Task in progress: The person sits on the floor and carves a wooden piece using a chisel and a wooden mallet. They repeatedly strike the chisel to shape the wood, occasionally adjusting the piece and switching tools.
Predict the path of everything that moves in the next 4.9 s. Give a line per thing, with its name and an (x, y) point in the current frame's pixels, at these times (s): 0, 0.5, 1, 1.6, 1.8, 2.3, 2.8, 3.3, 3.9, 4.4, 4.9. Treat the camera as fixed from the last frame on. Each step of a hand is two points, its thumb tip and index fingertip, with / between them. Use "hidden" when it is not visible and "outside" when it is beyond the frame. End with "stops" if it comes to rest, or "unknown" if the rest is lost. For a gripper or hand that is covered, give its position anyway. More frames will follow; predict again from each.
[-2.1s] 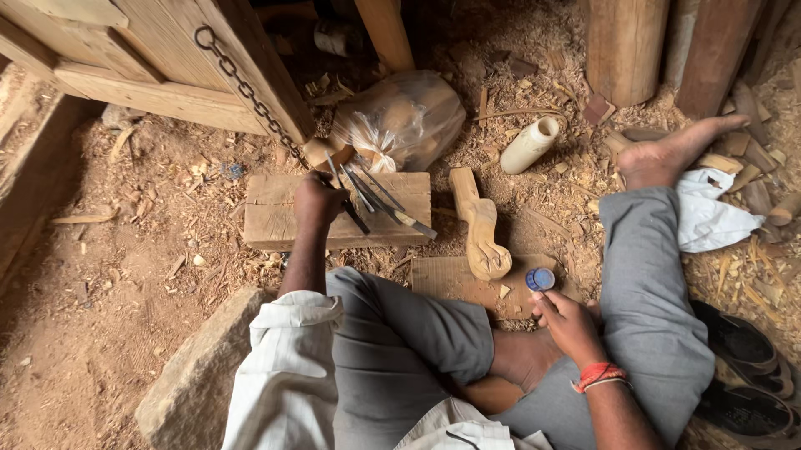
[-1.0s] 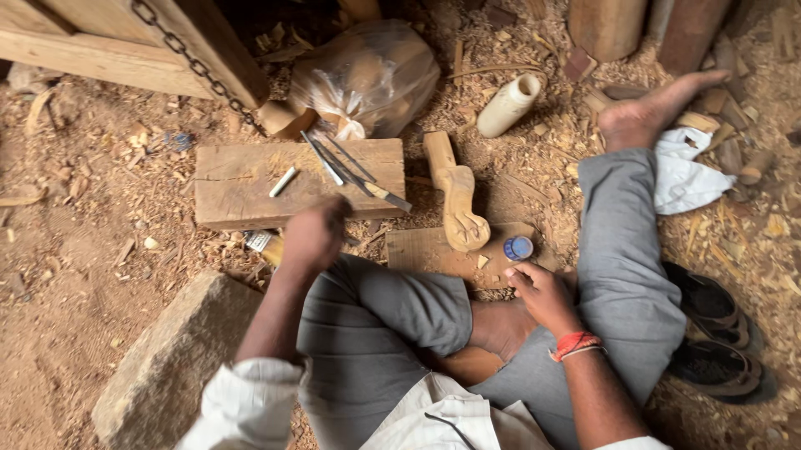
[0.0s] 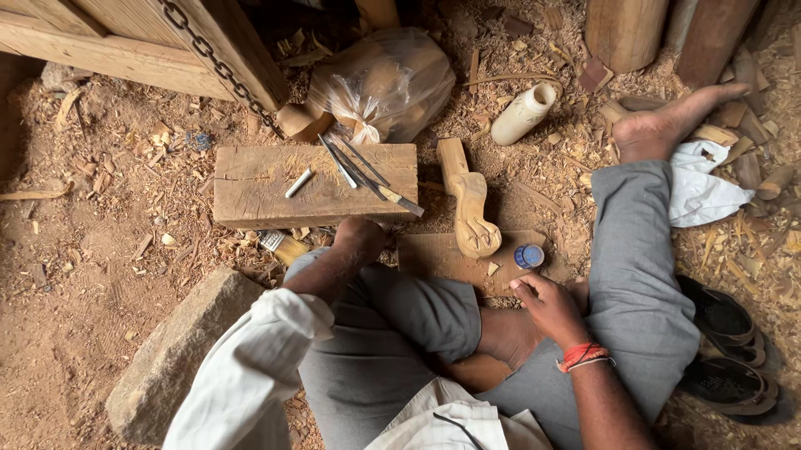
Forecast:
carved wooden paw-shaped leg: (468, 200) (468, 200) (468, 200) (468, 200) (468, 200) (474, 184) (467, 208) (456, 220) (497, 230) stops
wide flat steel chisel: hidden (355, 220) (330, 198) (347, 205) (356, 201) (365, 164) stops
thin straight steel chisel: (363, 160) (363, 160) (350, 159) (411, 175) (432, 180) (580, 282) (624, 238) (568, 243) (509, 212) (448, 180) (498, 184)
left hand: (372, 248)/(372, 246) (366, 224)/(329, 211) (354, 237)/(344, 219) (321, 210)/(327, 194) (323, 207)/(326, 191) (485, 225)/(508, 209) (547, 220)/(547, 200) (492, 232)/(453, 217) (480, 278)/(497, 274) (486, 199)/(485, 188) (498, 201)/(495, 201)
right hand: (513, 285)/(516, 287) (488, 263)/(490, 259) (347, 159)/(352, 144) (386, 148)/(385, 144) (444, 197)/(438, 192) (595, 283)/(586, 265) (636, 257)/(642, 235) (587, 268)/(584, 254) (645, 327)/(669, 306) (636, 378)/(652, 363) (635, 380)/(650, 371)

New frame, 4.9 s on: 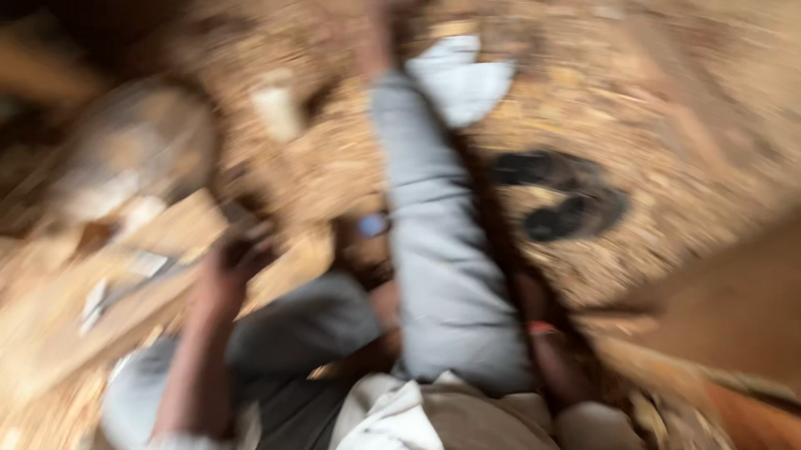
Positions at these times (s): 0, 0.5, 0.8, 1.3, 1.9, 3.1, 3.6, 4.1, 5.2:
dark wooden mallet stick: hidden (534, 192) (404, 174) (338, 174) (341, 173) (335, 175) (325, 161) (350, 164) (331, 169)
thin straight steel chisel: (271, 216) (312, 189) (316, 190) (314, 188) (312, 188) (309, 187) (306, 186) (309, 190) (317, 187)
left hand: (264, 241)/(264, 242) (308, 214)/(308, 202) (308, 214)/(309, 205) (309, 212)/(309, 205) (306, 209)/(308, 202) (306, 209)/(307, 198) (304, 213)/(306, 202) (309, 211)/(307, 199) (310, 213)/(310, 209)
right hand: (507, 272)/(511, 257) (515, 235)/(522, 210) (411, 230)/(414, 179) (366, 208)/(350, 161) (378, 211)/(363, 162) (368, 214)/(353, 164) (349, 201)/(346, 149) (371, 214)/(371, 167) (362, 209)/(350, 162)

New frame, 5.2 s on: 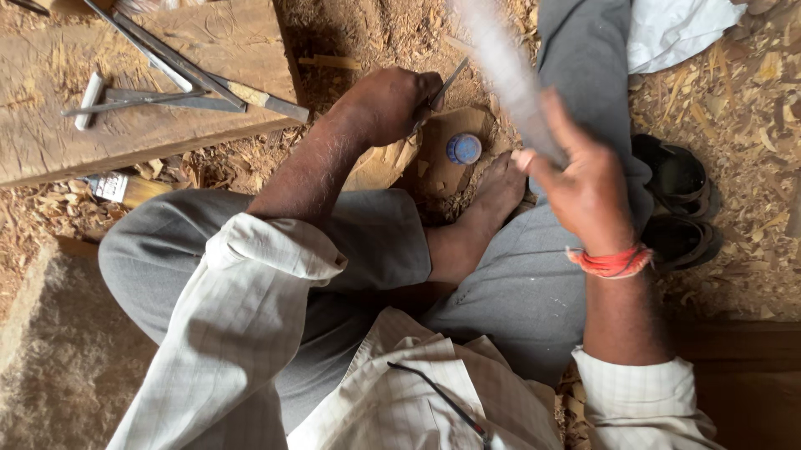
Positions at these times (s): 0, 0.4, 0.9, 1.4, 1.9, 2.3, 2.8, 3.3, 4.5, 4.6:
dark wooden mallet stick: (516, 85) (532, 100) (528, 164) (519, 173) (512, 172) (512, 173) (516, 174) (513, 176) (506, 186) (509, 189)
thin straight steel chisel: (447, 85) (428, 104) (355, 122) (258, 156) (160, 190) hidden hidden hidden hidden hidden
left hand: (421, 114)/(423, 108) (414, 135)/(422, 121) (353, 162)/(349, 154) (253, 113)/(253, 124) (160, 137)/(121, 157) (222, 119)/(184, 121) (182, 259)/(169, 241) (228, 244)/(220, 212) (171, 135)/(88, 65) (185, 136)/(131, 77)
right hand: (521, 156)/(548, 90) (530, 175)/(561, 115) (515, 197)/(520, 150) (504, 200)/(507, 154) (498, 197)/(501, 156) (495, 197)/(502, 154) (501, 198)/(501, 165) (499, 199)/(503, 159) (489, 206)/(493, 170) (492, 209)/(497, 171)

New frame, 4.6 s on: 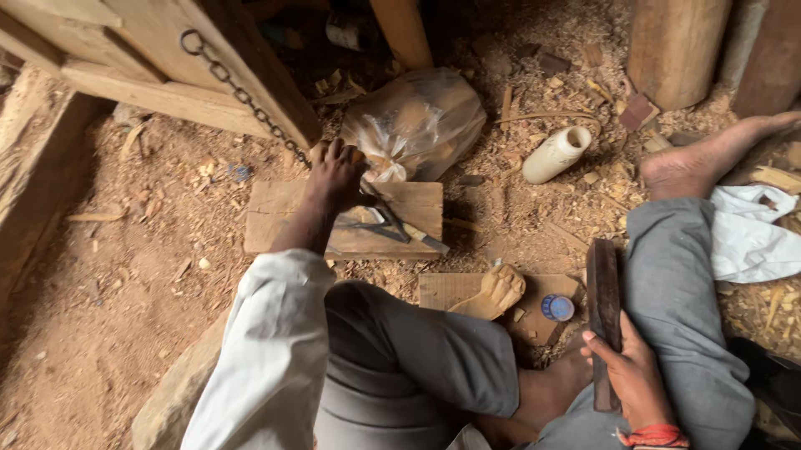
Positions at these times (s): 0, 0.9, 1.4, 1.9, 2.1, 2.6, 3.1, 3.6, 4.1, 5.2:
dark wooden mallet stick: (605, 323) (601, 311) (643, 315) (526, 406) (498, 406) (502, 380) (526, 352) (498, 387) (514, 359) (495, 397)
long dark steel chisel: (384, 207) (490, 201) (498, 247) (511, 313) (506, 316) (500, 311) (503, 309) (507, 308) (516, 315) (501, 309)
left hand: (377, 208)/(364, 168) (457, 234)/(472, 232) (511, 265)/(512, 259) (494, 303)/(520, 309) (493, 304)/(517, 311) (491, 300)/(507, 310) (498, 292)/(517, 298) (493, 301)/(514, 309) (501, 303)/(528, 306) (496, 298)/(511, 300)
right hand: (585, 333)/(596, 305) (582, 323)/(593, 298) (611, 351)/(624, 321) (583, 439)/(593, 397) (568, 441)/(563, 397) (570, 410)/(572, 368) (575, 401)/(578, 358) (549, 425)/(567, 376) (556, 408)/(588, 365) (568, 407)/(577, 369)

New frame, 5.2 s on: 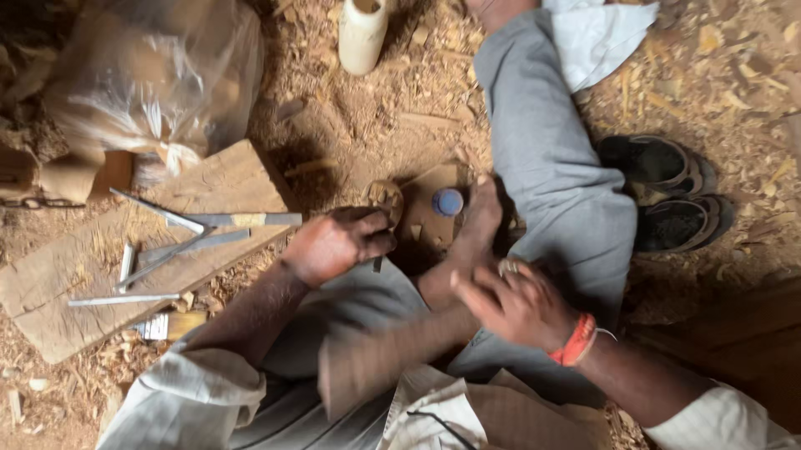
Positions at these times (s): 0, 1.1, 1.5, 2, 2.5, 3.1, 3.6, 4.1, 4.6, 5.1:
dark wooden mallet stick: (407, 350) (429, 302) (423, 326) (420, 350) (428, 339) (432, 349) (438, 311) (428, 293) (428, 299) (419, 300)
long dark steel chisel: (379, 256) (373, 223) (383, 236) (396, 254) (399, 240) (403, 223) (404, 242) hidden hidden hidden
left hand: (374, 246)/(390, 236) (362, 225)/(386, 216) (383, 263)/(405, 245) (376, 254)/(406, 239) (375, 255)/(406, 234) (405, 273)/(429, 255) (409, 272)/(424, 253) (406, 261)/(427, 242) (190, 251)/(197, 237) (115, 318)/(127, 310)
right hand: (476, 306)/(458, 274) (482, 293)/(490, 264) (487, 314)/(483, 280) (498, 294)/(485, 275) (487, 321)/(482, 288) (491, 313)/(485, 290) (506, 287)/(495, 255) (494, 274)/(498, 246) (478, 253)/(492, 230) (474, 250)/(483, 227)

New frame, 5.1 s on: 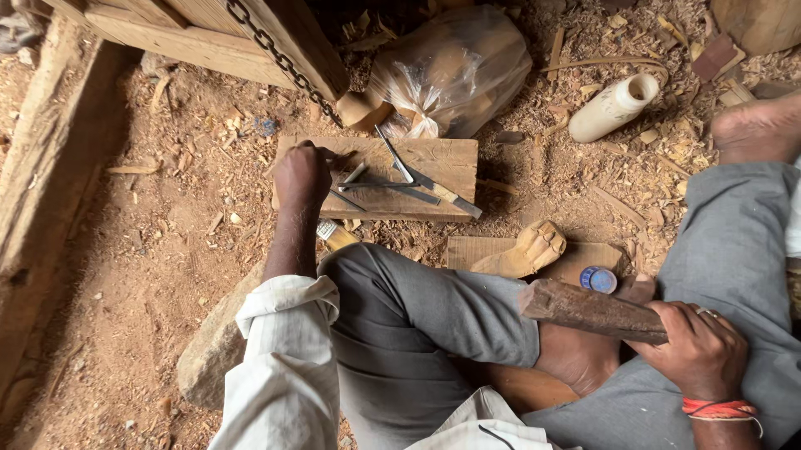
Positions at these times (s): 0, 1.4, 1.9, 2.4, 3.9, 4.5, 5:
dark wooden mallet stick: (601, 314) (746, 251) (772, 262) (772, 262) (766, 194) (641, 343) (630, 342)
wide flat steel chisel: (411, 193) (561, 308) (597, 268) (593, 286) (587, 259) (574, 283) (565, 303)
left hand: (318, 160)/(325, 161) (562, 276)/(563, 282) (573, 292)/(589, 259) (557, 296)/(584, 285) (574, 313)/(609, 311) (560, 294)/(592, 290) (561, 291)/(597, 288)
right hand: (625, 322)/(654, 310) (663, 277)/(702, 268) (600, 289)/(612, 269) (656, 297)/(694, 272) (723, 219)/(746, 220) (639, 360)/(649, 313) (652, 335)/(641, 310)

